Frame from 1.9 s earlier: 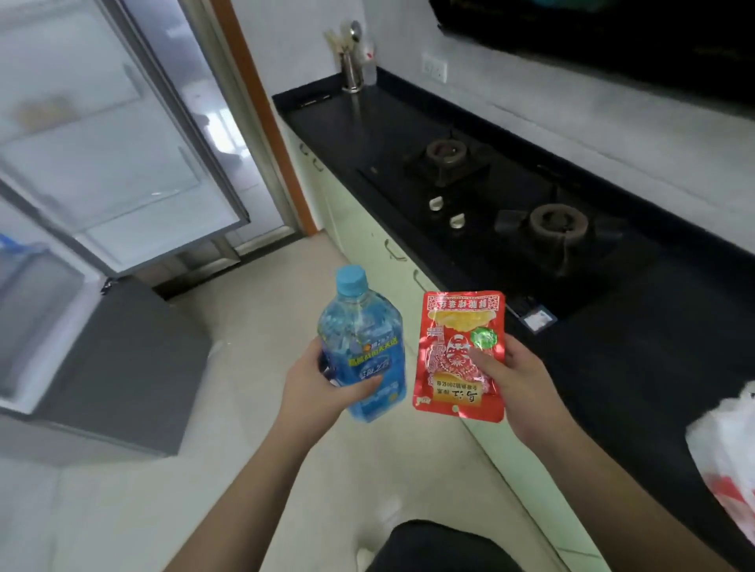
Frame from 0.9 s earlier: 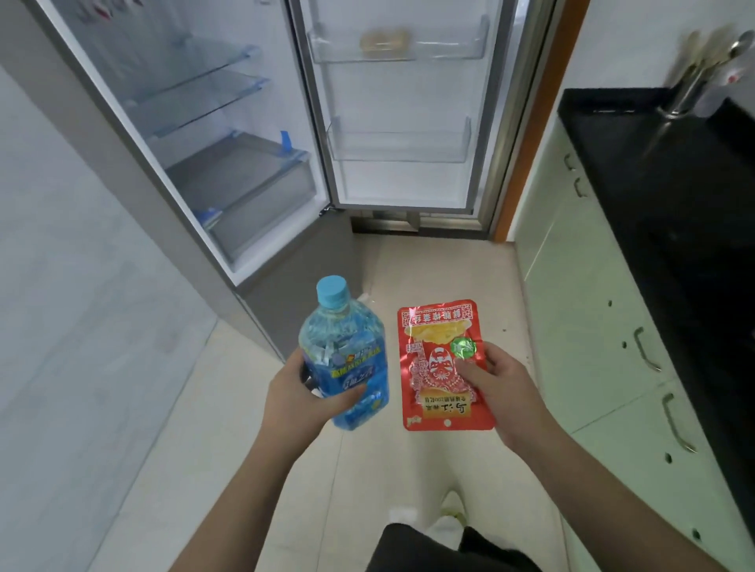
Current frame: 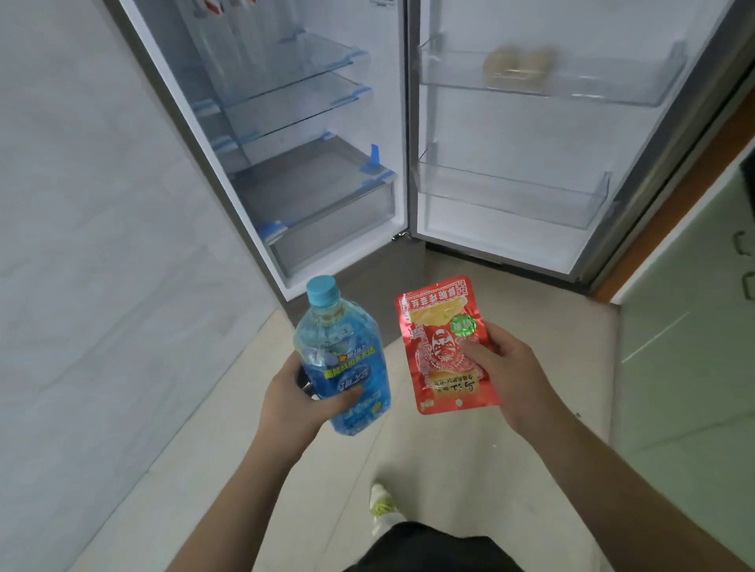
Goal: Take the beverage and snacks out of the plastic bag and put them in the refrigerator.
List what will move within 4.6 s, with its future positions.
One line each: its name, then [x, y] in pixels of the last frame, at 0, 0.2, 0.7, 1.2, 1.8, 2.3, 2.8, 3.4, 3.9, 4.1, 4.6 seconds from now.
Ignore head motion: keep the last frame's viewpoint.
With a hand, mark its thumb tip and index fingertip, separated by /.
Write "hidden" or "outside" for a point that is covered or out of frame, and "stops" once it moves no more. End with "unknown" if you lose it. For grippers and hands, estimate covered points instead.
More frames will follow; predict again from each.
blue drink bottle: [342, 360] [323, 307] [301, 240] [321, 180] [303, 160] [275, 167] [274, 167] [267, 165] stops
red snack packet: [447, 346] [417, 300] [374, 237] [382, 181] [358, 153] [320, 168] [310, 180] [291, 185] [276, 187] [278, 195] [283, 195]
left hand: [360, 392]/[336, 356] [337, 336]/[316, 305] [313, 260]/[296, 239] [336, 192]/[315, 185] [323, 169]/[295, 164] [290, 180]/[267, 168] [291, 175]/[266, 168] [286, 170]/[258, 166] [285, 164]/[257, 160] stops
right hand: [460, 338]/[459, 325] [432, 291]/[434, 275] [389, 233]/[391, 218] [391, 177]/[391, 170] [361, 144]/[362, 142] [323, 161]/[324, 159] [315, 177]/[314, 173] [293, 180]/[289, 182] [283, 187]/[281, 188] [295, 194]/[293, 189] [302, 198]/[299, 197]

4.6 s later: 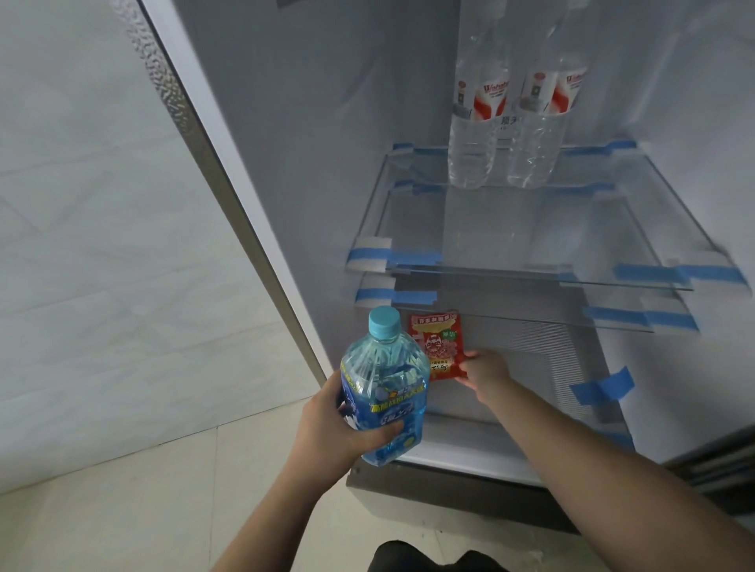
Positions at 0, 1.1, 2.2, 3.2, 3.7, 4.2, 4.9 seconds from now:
blue drink bottle: [385, 389] [432, 374] [466, 245] [531, 173] [519, 166] [521, 146] [520, 136]
left hand: [400, 429]/[376, 375] [438, 424]/[419, 358] [482, 299]/[437, 229] [548, 210]/[499, 154] [529, 204]/[496, 155] [528, 181]/[490, 135] [495, 187]/[483, 151]
right hand: [458, 367]/[457, 358] [468, 406]/[454, 404] [498, 347]/[527, 295] [535, 243]/[558, 208] [523, 234]/[544, 200] [519, 211]/[544, 181] [521, 188]/[539, 178]

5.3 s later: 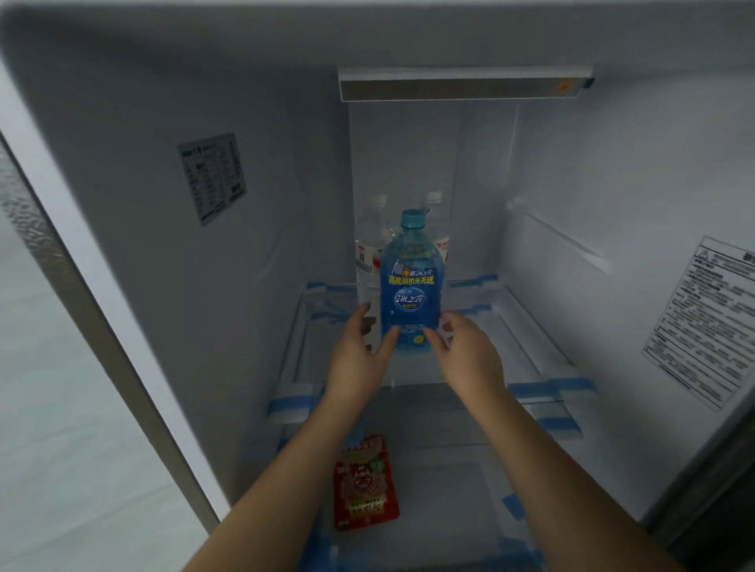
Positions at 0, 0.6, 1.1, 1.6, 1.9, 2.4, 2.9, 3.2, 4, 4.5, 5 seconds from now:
left hand: [396, 328]/[368, 303] [387, 430]/[374, 378] [446, 559]/[439, 486] outside outside outside outside outside outside unknown
right hand: [426, 328]/[438, 314] [410, 419]/[427, 377] outside/[486, 514] outside outside unknown

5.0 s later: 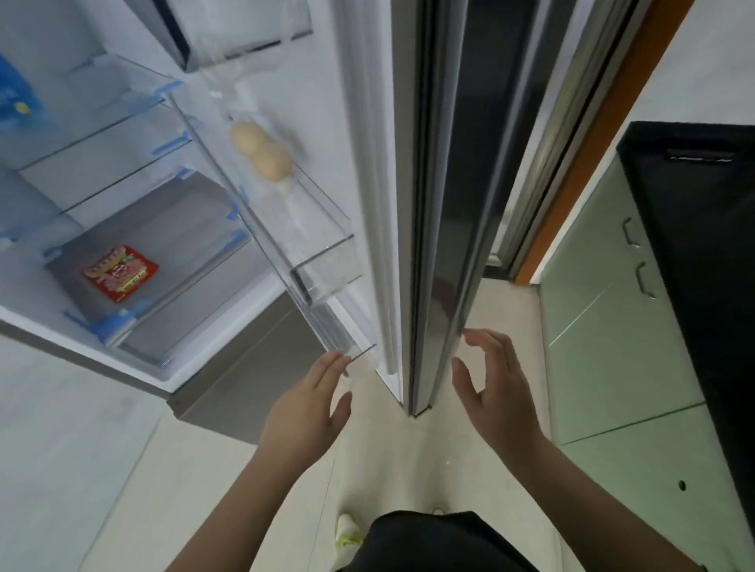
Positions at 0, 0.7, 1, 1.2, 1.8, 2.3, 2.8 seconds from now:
gray refrigerator door: [377, 177] [277, 214] [211, 221] [163, 218] [100, 176] [73, 155] [47, 148]
left hand: [351, 393]/[348, 356] [331, 439]/[324, 402] [266, 446]/[246, 409] [200, 433]/[167, 413] [10, 390]/outside outside [24, 365]/outside
right hand: [455, 359]/[464, 336] [368, 386]/[367, 363] [297, 405]/[294, 373] [239, 405]/[233, 367] [97, 390]/[53, 328] [90, 358]/[39, 310] [99, 323]/[54, 287]

